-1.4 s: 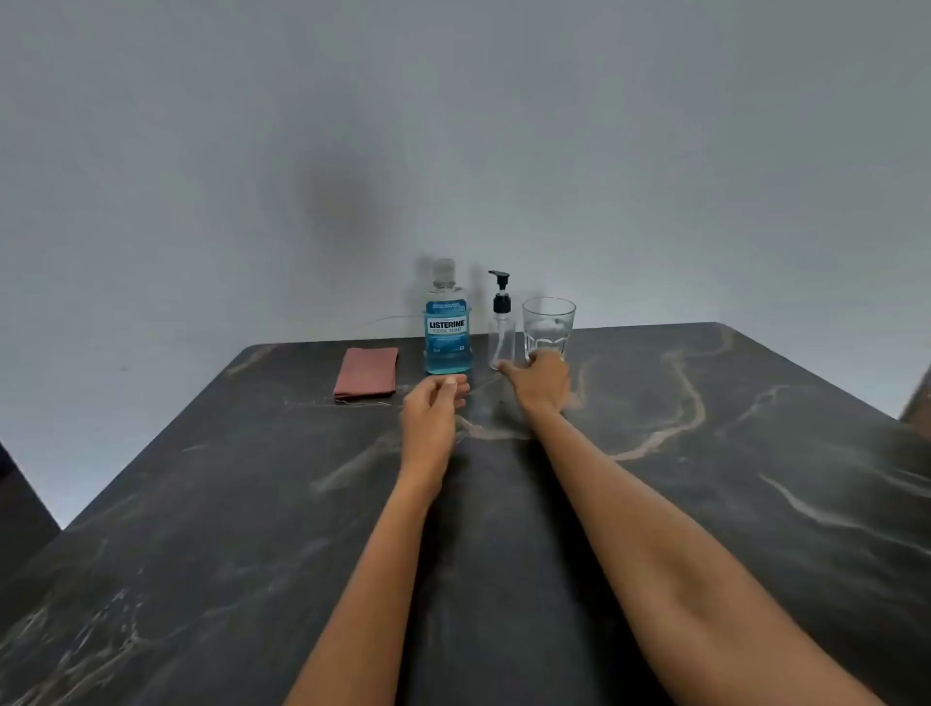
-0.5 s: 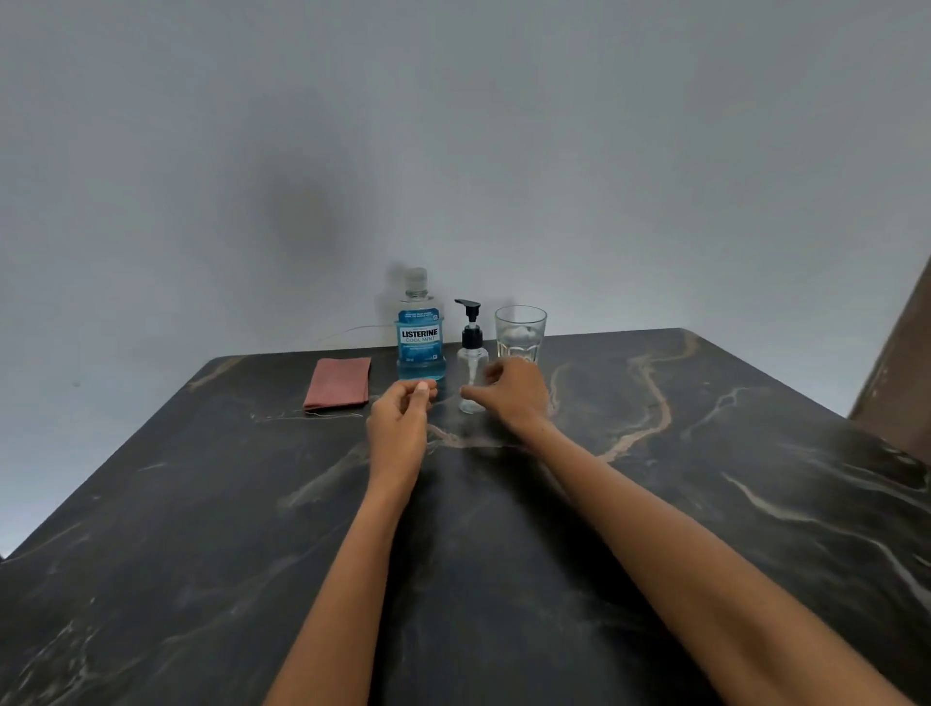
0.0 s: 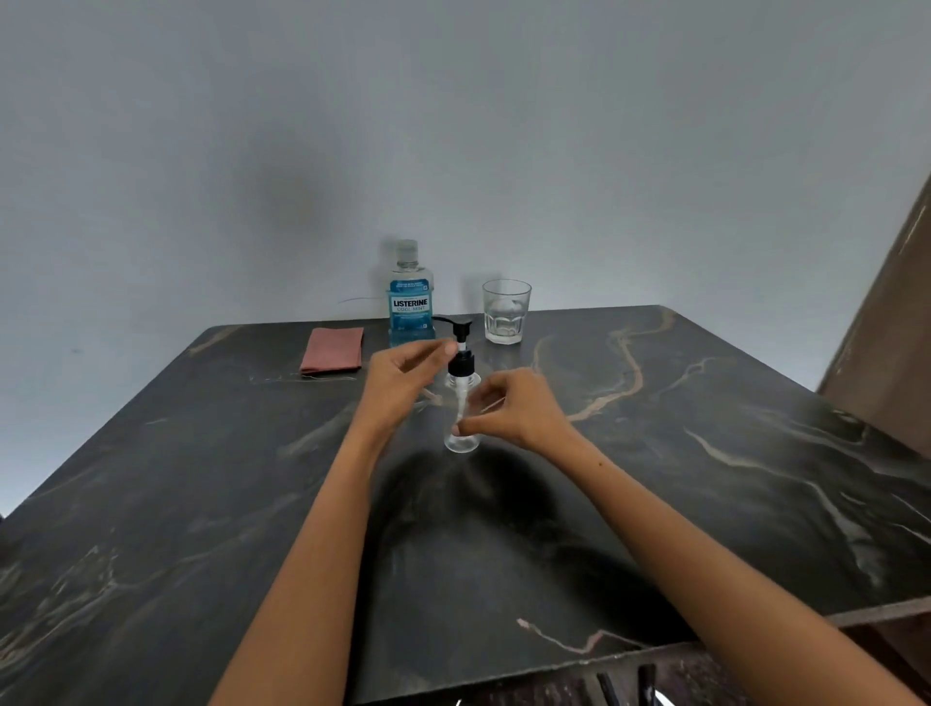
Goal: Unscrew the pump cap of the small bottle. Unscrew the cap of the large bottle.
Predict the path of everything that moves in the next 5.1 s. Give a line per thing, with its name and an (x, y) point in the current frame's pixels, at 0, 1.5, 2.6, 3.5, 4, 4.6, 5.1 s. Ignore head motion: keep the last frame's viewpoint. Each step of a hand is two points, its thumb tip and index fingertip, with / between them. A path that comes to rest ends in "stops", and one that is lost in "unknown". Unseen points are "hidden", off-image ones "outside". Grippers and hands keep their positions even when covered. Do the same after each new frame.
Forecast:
black pump cap with white tube: (461, 360) (466, 349) (475, 353) (476, 359) (446, 295) (410, 404) (391, 432)
left hand: (450, 344)/(455, 341) (475, 363)/(470, 346) (473, 363)/(466, 332) (478, 366)/(464, 334) (461, 293)/(439, 301) (426, 385)/(404, 395) (417, 413)/(386, 418)
right hand: (455, 426)/(467, 404) (456, 411)/(470, 390) (454, 413)/(478, 393) (454, 420)/(474, 395) (459, 421)/(476, 396) (468, 425)/(481, 388) (455, 437)/(465, 396)

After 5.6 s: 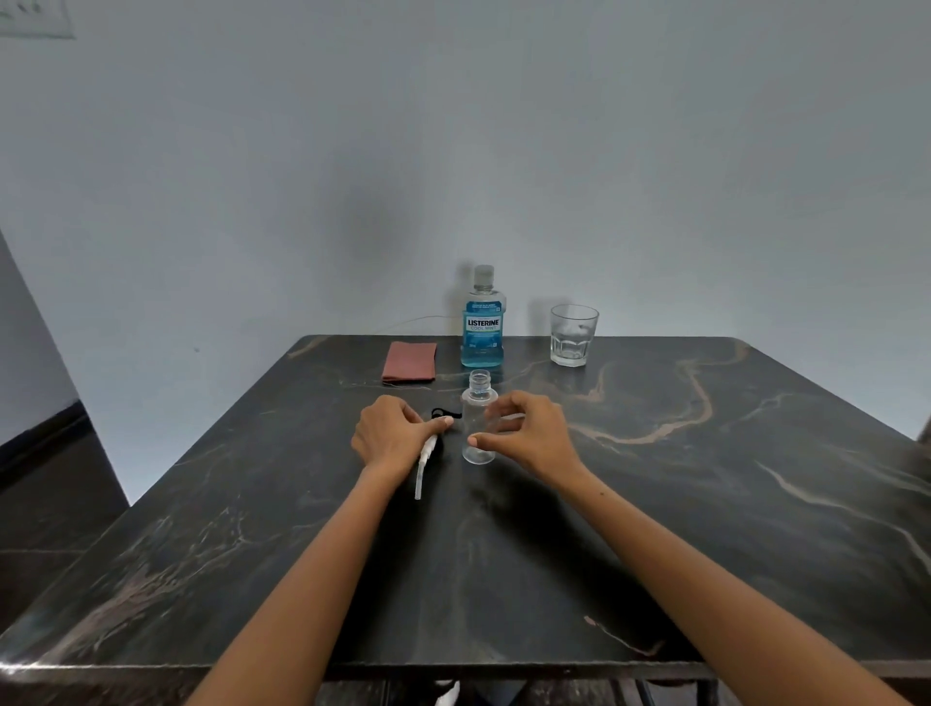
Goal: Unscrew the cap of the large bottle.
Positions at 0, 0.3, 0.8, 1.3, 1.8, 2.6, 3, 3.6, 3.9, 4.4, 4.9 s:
large Listerine mouthwash bottle: (483, 326) (483, 326) (483, 326) (483, 326) (488, 323) (512, 329) (515, 331) (535, 343) (590, 374) (585, 415) (585, 414)
translucent white screw cap: (483, 275) (483, 275) (483, 275) (483, 275) (487, 276) (513, 278) (519, 278) (540, 286) (600, 309) (603, 341) (605, 337)
left hand: (453, 412)/(424, 426) (421, 374)/(409, 393) (591, 395)/(593, 404) (551, 349)/(556, 351) (528, 354)/(541, 355) (537, 359)/(549, 358) (545, 365)/(557, 366) (533, 363)/(544, 366) (543, 356)/(552, 356) (584, 324)/(582, 313) (608, 340)/(600, 316)
right hand: (466, 439)/(486, 411) (480, 445)/(499, 402) (629, 412)/(628, 404) (543, 362)/(551, 352) (491, 344)/(504, 332) (512, 356)/(527, 349) (532, 359)/(534, 356) (535, 364)/(544, 347) (585, 397)/(604, 384) (593, 443)/(592, 414) (584, 414)/(611, 370)

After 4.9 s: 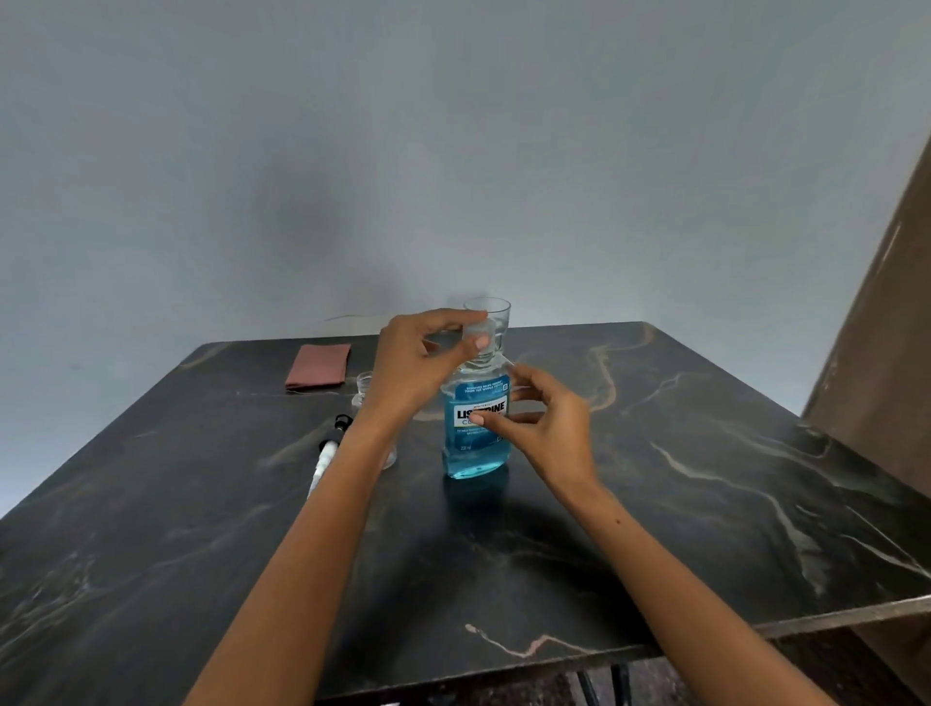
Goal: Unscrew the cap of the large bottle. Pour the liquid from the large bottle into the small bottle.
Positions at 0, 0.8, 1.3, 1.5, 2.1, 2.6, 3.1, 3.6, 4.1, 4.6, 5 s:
small clear plastic bottle: (370, 415) (370, 415) (370, 415) (370, 415) (370, 415) (370, 415) (370, 415) (370, 415) (370, 415) (371, 428) (361, 472)
large Listerine mouthwash bottle: (476, 412) (475, 413) (471, 414) (470, 412) (468, 412) (467, 412) (466, 413) (466, 413) (462, 414) (450, 418) (449, 430)
translucent white screw cap: (477, 333) (475, 337) (472, 335) (470, 332) (466, 328) (431, 298) (483, 446) (534, 520) (529, 513) stops
left hand: (488, 335)/(483, 311) (490, 339)/(482, 318) (481, 338)/(480, 309) (487, 331)/(474, 310) (460, 329)/(445, 301) (445, 299)/(425, 286) (468, 417)/(474, 438) (418, 444)/(430, 457) (358, 417)/(323, 395) (393, 415)/(363, 392) (381, 457)/(365, 425)
right hand: (476, 412)/(503, 364) (471, 413)/(502, 379) (476, 382)/(490, 350) (474, 384)/(492, 354) (479, 386)/(494, 352) (479, 388)/(496, 345) (473, 458)/(477, 411) (505, 496)/(528, 445) (467, 407)/(497, 382) (452, 412)/(482, 379) (455, 422)/(474, 374)

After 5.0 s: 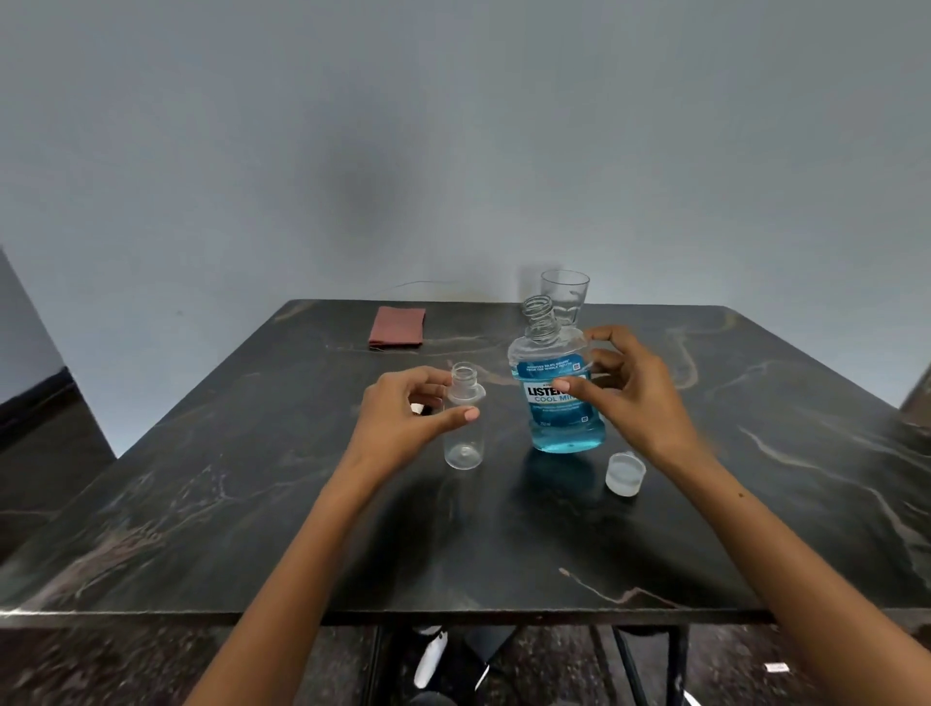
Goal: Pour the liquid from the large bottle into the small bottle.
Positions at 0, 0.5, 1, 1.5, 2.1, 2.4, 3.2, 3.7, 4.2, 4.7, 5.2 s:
large Listerine mouthwash bottle: (554, 387) (549, 397) (560, 389) (555, 386) (554, 377) (557, 373) stops
right hand: (555, 382)/(573, 339) (550, 383)/(548, 318) (551, 376)/(529, 325) (544, 375)/(510, 340) (541, 372)/(504, 338) (543, 371)/(504, 335) (540, 364)/(502, 334) stops

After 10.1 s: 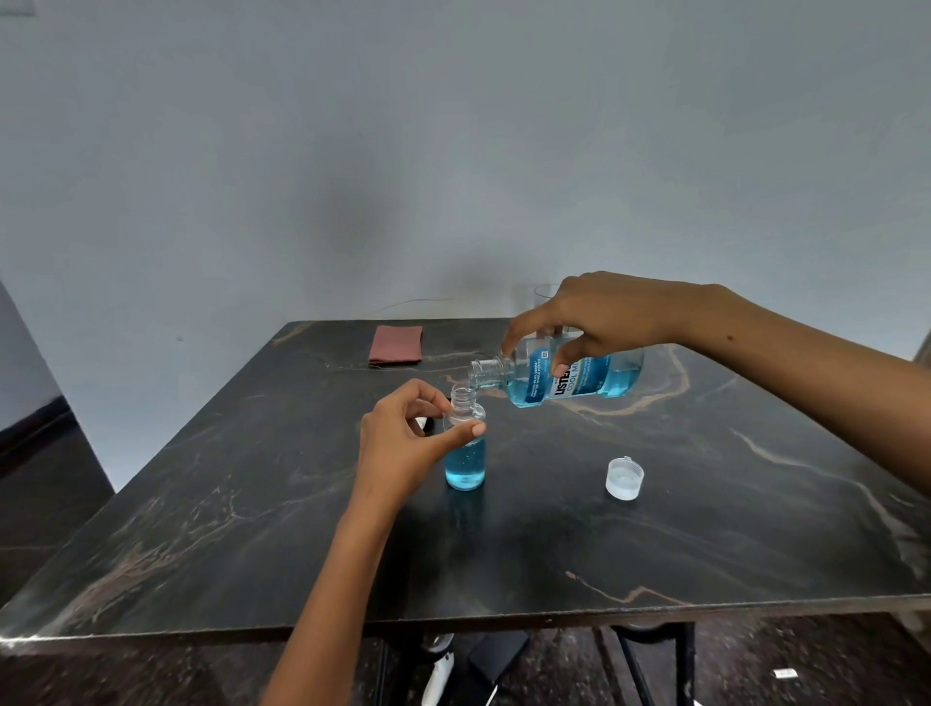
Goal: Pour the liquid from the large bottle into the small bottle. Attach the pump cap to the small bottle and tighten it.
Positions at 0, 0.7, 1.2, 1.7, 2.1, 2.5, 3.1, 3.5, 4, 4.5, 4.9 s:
large Listerine mouthwash bottle: (564, 368) (564, 368) (565, 368) (565, 367) (565, 369) (570, 377) (559, 391) (557, 398) stops
translucent white screw cap: (624, 479) (624, 479) (624, 479) (624, 479) (624, 479) (624, 479) (624, 479) (624, 479) (624, 479) (572, 481) (502, 392)
left hand: (485, 422)/(453, 411) (485, 419)/(453, 410) (487, 422)/(453, 412) (486, 421)/(452, 411) (487, 423)/(452, 412) (485, 422)/(453, 412) (487, 424)/(454, 413) (487, 424)/(452, 414) (479, 424)/(431, 417) (483, 427)/(430, 410) (483, 430)/(443, 409)
right hand: (538, 361)/(497, 342) (539, 362)/(496, 345) (542, 362)/(497, 346) (544, 362)/(499, 346) (545, 364)/(498, 347) (550, 370)/(509, 352) (565, 383)/(569, 334) (565, 399)/(585, 351) (600, 458)/(624, 416) (555, 493)/(578, 444) (494, 411)/(500, 373)

